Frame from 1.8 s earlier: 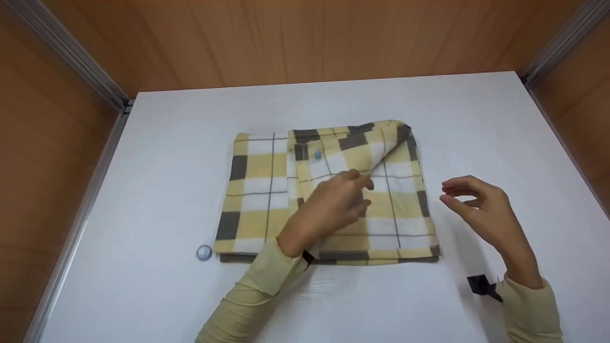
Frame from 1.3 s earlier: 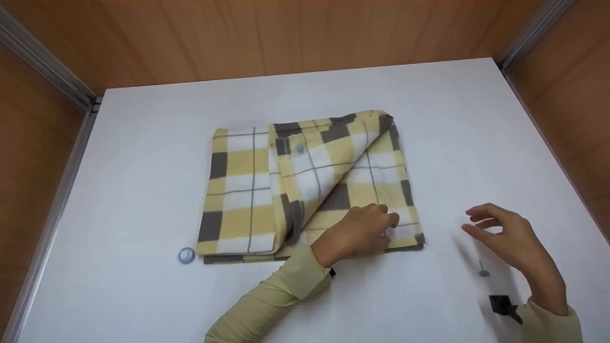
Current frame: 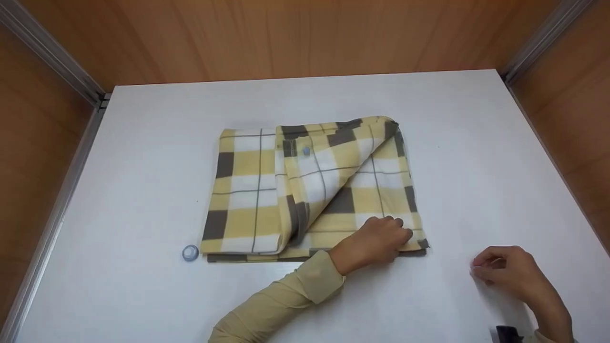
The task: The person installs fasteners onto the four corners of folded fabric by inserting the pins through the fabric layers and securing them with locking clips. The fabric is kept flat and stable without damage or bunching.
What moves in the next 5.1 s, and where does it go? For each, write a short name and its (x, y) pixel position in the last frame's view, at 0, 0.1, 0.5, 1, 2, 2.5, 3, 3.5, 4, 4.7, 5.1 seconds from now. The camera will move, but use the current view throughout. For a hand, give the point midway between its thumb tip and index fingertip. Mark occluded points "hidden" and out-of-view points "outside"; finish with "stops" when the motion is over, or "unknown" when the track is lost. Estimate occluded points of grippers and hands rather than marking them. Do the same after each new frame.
small blue-headed fastener pin: hidden hidden (464, 238) (450, 217) (415, 184) (399, 174) (397, 171) (392, 175) hidden hidden hidden
left hand: (393, 244) (393, 242) (394, 231) (390, 190) (375, 170) (375, 173) (378, 175) (377, 178) (379, 180) (372, 174) (372, 174)
right hand: (470, 271) (469, 266) (458, 243) (444, 219) (409, 186) (390, 175) (386, 172) stops

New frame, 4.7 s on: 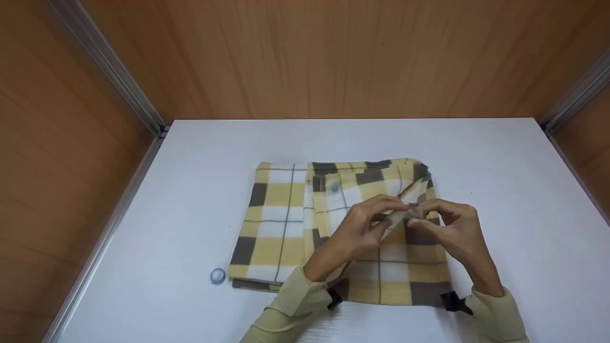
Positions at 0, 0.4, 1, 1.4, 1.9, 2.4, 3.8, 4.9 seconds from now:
left hand: (397, 214) (397, 214) (397, 211) (400, 213) (401, 219) (392, 241) (245, 237) (221, 271)
right hand: (410, 220) (408, 216) (417, 210) (412, 211) (413, 212) (415, 206) (415, 212) (415, 212)

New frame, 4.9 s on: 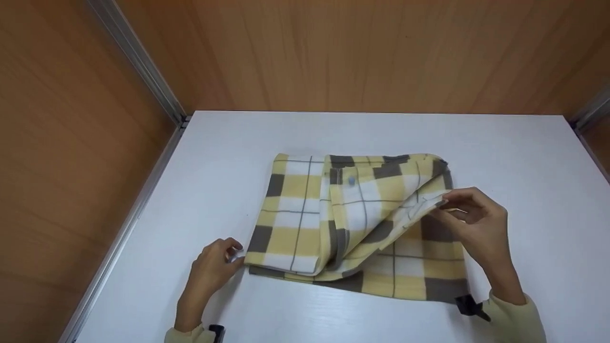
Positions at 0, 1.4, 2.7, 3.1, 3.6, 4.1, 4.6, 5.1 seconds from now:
round blue locking clip: (235, 255) (304, 205) (385, 193) (404, 198) (414, 199) (421, 199) stops
left hand: (239, 257) (301, 204) (385, 196) (402, 201) (413, 203) (419, 203) stops

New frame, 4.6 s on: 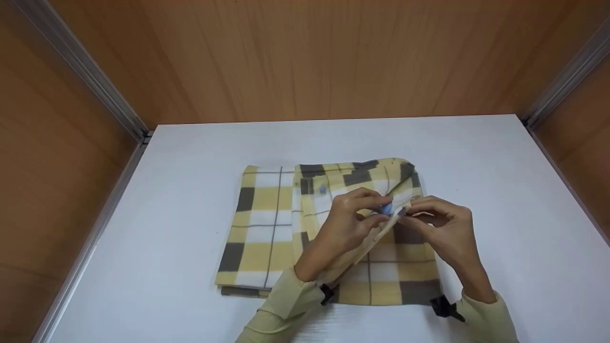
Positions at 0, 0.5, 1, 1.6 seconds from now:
round blue locking clip: (387, 209) (390, 210) (389, 203) (374, 196)
left hand: (388, 209) (389, 210) (388, 217) (358, 198)

